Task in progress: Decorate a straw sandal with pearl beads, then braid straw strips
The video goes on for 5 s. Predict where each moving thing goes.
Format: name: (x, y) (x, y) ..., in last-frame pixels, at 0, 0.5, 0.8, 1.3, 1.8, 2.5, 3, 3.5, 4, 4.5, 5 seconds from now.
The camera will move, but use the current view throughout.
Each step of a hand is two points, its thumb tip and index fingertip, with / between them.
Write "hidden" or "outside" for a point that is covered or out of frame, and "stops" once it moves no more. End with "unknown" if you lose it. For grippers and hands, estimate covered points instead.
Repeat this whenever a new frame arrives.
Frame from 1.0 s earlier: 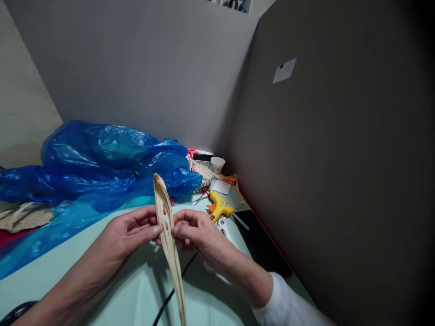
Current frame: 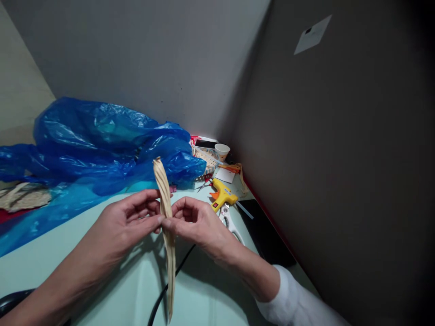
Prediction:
pale straw strip bundle: (168, 231) (169, 233) (170, 231) (170, 230) (169, 220) (177, 211) (175, 208) (174, 213) (174, 223) (174, 221) (180, 215)
left hand: (177, 221)/(171, 199) (177, 220)/(175, 199) (177, 219)/(172, 202) (179, 218)/(171, 208) (178, 223)/(172, 211) (176, 222)/(173, 209) (177, 225)/(174, 210) (179, 229)/(176, 212) (177, 218)/(178, 211) (173, 205)/(174, 210) (174, 203)/(169, 213)
right hand: (155, 227)/(170, 219) (155, 226)/(169, 221) (156, 221)/(170, 220) (158, 218)/(168, 219) (161, 224)/(170, 222) unknown

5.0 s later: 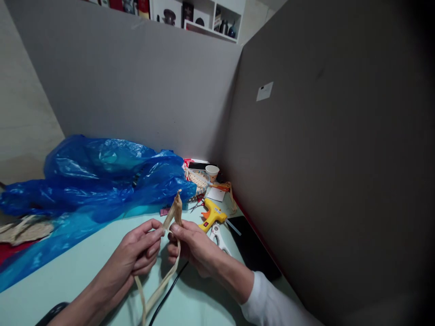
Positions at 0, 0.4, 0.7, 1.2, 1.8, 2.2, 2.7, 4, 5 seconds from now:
pale straw strip bundle: (173, 235) (175, 229) (163, 238) (165, 236) (161, 221) (160, 220) (162, 221) (168, 244) (167, 247)
left hand: (167, 225)/(164, 234) (169, 226)/(167, 232) (169, 227)/(165, 235) (163, 223)/(158, 235) (159, 220)/(161, 232) (160, 218)/(163, 231) (162, 220)/(161, 225) (175, 244)/(175, 236) (173, 240)/(172, 225)
right hand: (169, 226)/(170, 234) (166, 228)/(170, 236) (162, 234)/(170, 245) (166, 229)/(171, 241) (169, 223)/(169, 235) (173, 221)/(172, 236) (173, 223)/(178, 239) (170, 226)/(171, 230) (167, 235)/(172, 227)

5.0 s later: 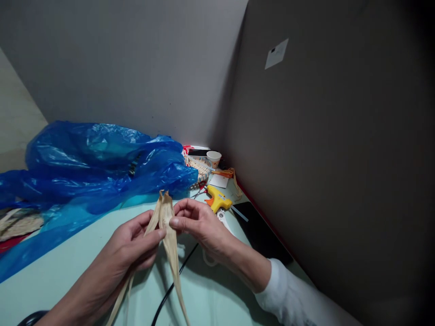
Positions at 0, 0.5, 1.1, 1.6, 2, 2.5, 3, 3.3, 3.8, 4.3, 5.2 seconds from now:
pale straw strip bundle: (168, 237) (164, 235) (166, 238) (165, 242) (165, 239) (166, 238) (159, 226) (160, 225) (168, 230) (170, 226) (168, 229)
left hand: (175, 230)/(173, 214) (175, 229)/(169, 216) (171, 234)/(166, 227) (173, 236)/(166, 228) (173, 238)/(168, 220) (176, 236)/(168, 219) (167, 219)/(167, 217) (169, 228)/(172, 215) (173, 225)/(172, 213) (172, 226)/(172, 217) (167, 222)/(162, 225)
right hand: (166, 224)/(173, 215) (153, 242)/(169, 229) (168, 240)/(171, 236) (167, 243)/(170, 236) (161, 244)/(169, 235) (164, 242)/(170, 233) (175, 228)/(176, 225) (177, 227)/(179, 225) (154, 246)/(164, 230) (167, 241)/(169, 238) (161, 241)/(162, 235)

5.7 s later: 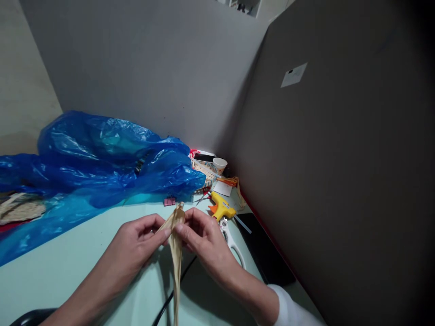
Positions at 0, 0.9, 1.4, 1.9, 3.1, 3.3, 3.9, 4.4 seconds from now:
pale straw strip bundle: (175, 240) (170, 240) (169, 241) (171, 242) (168, 243) (170, 238) (166, 245) (148, 241)
left hand: (181, 233)/(168, 242) (180, 237)/(173, 224) (178, 241)/(170, 226) (178, 244)/(174, 227) (173, 237)/(172, 227) (177, 236)/(176, 225) (181, 225)/(174, 223) (161, 202)/(147, 208)
right hand: (173, 223)/(178, 230) (167, 231)/(174, 230) (166, 236)/(171, 234) (168, 238)/(170, 234) (174, 239)/(174, 241) (173, 228)/(173, 240) (164, 241)/(171, 250) (146, 273)/(160, 264)

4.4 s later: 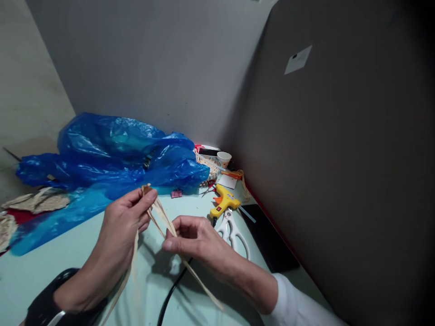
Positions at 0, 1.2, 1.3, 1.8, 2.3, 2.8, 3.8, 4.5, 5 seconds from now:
pale straw strip bundle: (158, 225) (169, 230) (170, 230) (172, 217) (169, 228) (168, 246) hidden (184, 223) (116, 212)
left hand: (168, 191)/(156, 197) (176, 195)/(170, 207) (177, 195)/(170, 205) (176, 191)/(172, 202) (178, 197)/(179, 211) (191, 223)/(182, 236) unknown
right hand: (157, 249)/(170, 245) (148, 247)/(163, 232) (148, 252)/(162, 238) (184, 229)/(184, 238) (167, 251)/(165, 255) (180, 215)/(175, 209) (176, 234)/(173, 226) (179, 213)/(188, 212) (178, 192)/(178, 191)

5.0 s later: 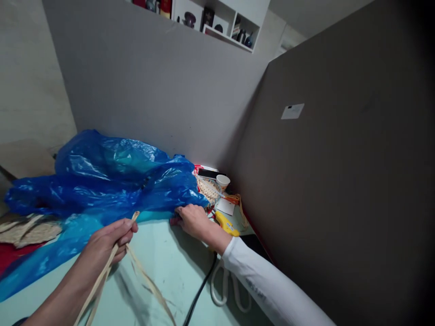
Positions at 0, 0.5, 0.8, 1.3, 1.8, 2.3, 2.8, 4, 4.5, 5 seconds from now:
pale straw strip bundle: (117, 252) (133, 258) (144, 267) (150, 274) (154, 275) (155, 272) (157, 273) (165, 279) (169, 278) (172, 279)
pink binder clip: (174, 220) (175, 220) (177, 219) (183, 226) (180, 230) (179, 230) (179, 230) (177, 232) (177, 233) (172, 236)
left hand: (140, 218)/(136, 231) (156, 229)/(149, 241) (163, 233)/(156, 248) (169, 236)/(161, 254) (174, 238)/(167, 255) (175, 236)/(173, 245) (177, 231)/(174, 242) (179, 231)/(177, 235) (178, 228)/(178, 232) (181, 241)/(180, 237)
right hand: (178, 220)/(178, 218) (175, 216)/(173, 217) (174, 214)/(178, 216) (186, 225)/(185, 222) (184, 233)/(182, 224) (182, 232)/(181, 223) (183, 232)/(183, 224) (179, 232)/(179, 232) (178, 231)/(181, 236) (171, 236)/(179, 239)

